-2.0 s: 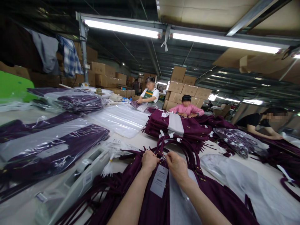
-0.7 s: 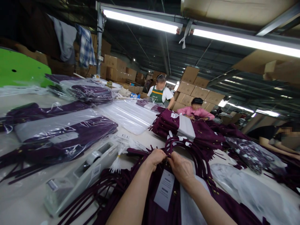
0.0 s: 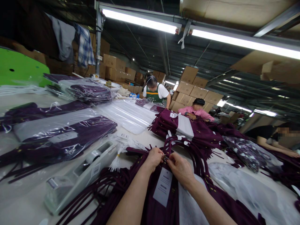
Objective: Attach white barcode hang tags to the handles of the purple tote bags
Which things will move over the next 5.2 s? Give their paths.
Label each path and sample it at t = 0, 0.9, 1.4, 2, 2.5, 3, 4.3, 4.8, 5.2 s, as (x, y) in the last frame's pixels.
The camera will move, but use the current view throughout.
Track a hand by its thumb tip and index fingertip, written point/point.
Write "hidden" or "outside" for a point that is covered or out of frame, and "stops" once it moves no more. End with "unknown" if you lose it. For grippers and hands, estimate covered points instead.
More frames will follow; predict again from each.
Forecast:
white barcode hang tag: (163, 187) (165, 180) (167, 180) (167, 180) (167, 180) (167, 181) (164, 180) stops
right hand: (169, 160)/(169, 161) (166, 154)/(163, 154) (164, 154)/(160, 155) (163, 154)/(159, 155) (162, 155)/(158, 155) (162, 155)/(160, 157) (173, 167)/(174, 164) (176, 163)/(180, 163) (174, 162)/(173, 162)

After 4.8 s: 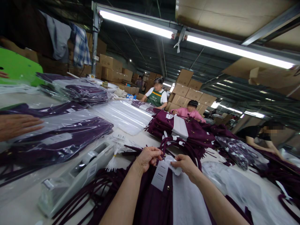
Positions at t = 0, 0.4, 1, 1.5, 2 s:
small white paper wrap: (174, 166) (168, 165) (163, 162) (161, 161) (154, 157)
purple tote bag: (180, 200) (180, 201) (185, 218) stops
left hand: (162, 152)/(161, 153) (162, 152)/(161, 154) (166, 172)/(165, 169) (170, 172)/(165, 165) (153, 156)/(152, 155)
right hand: (171, 163)/(175, 162) (169, 162)/(168, 161) (162, 163)/(166, 164) (163, 162)/(162, 165) (167, 166)/(167, 165)

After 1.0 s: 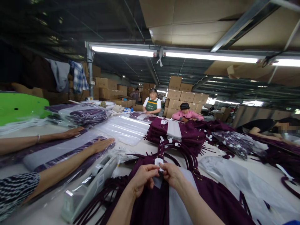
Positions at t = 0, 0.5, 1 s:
small white paper wrap: (159, 163) (157, 162) (150, 160)
left hand: (160, 169)/(161, 169) (163, 169)/(161, 166) (149, 159)/(149, 159)

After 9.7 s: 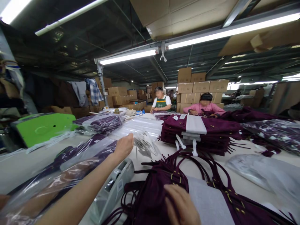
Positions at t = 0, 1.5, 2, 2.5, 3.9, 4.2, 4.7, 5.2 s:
bundle of white hang tags: (145, 146) (171, 200) (172, 204) (171, 203) (163, 180) (162, 177) (148, 138) (140, 157)
purple tote bag: (199, 203) (199, 203) (199, 203) (199, 203) (199, 203) (199, 203) (199, 203) outside
left hand: (133, 138)/(131, 140) (151, 176)/(161, 170) (153, 179)/(160, 172) (161, 177)/(163, 176) (156, 158)/(160, 160) (156, 154)/(160, 155) (141, 142)/(142, 139) (160, 167)/(163, 168)

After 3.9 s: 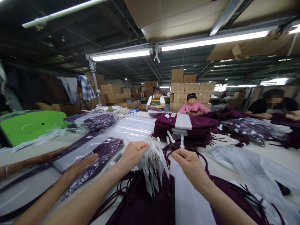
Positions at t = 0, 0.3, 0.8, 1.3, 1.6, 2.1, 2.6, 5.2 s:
bundle of white hang tags: (153, 164) (153, 162) (141, 133) (135, 150) stops
purple tote bag: (185, 200) (185, 200) (185, 200) (186, 203) (188, 203) (188, 194) (183, 180) (174, 174)
left hand: (148, 147)/(152, 150) (148, 145)/(151, 146) (135, 137)/(136, 135) (152, 157)/(155, 159) unknown
right hand: (172, 153)/(174, 162) (168, 157)/(170, 166) (193, 164)/(194, 174) (182, 169)/(183, 174) (180, 167)/(179, 171) (173, 166)/(172, 171) (180, 167)/(175, 171) unknown

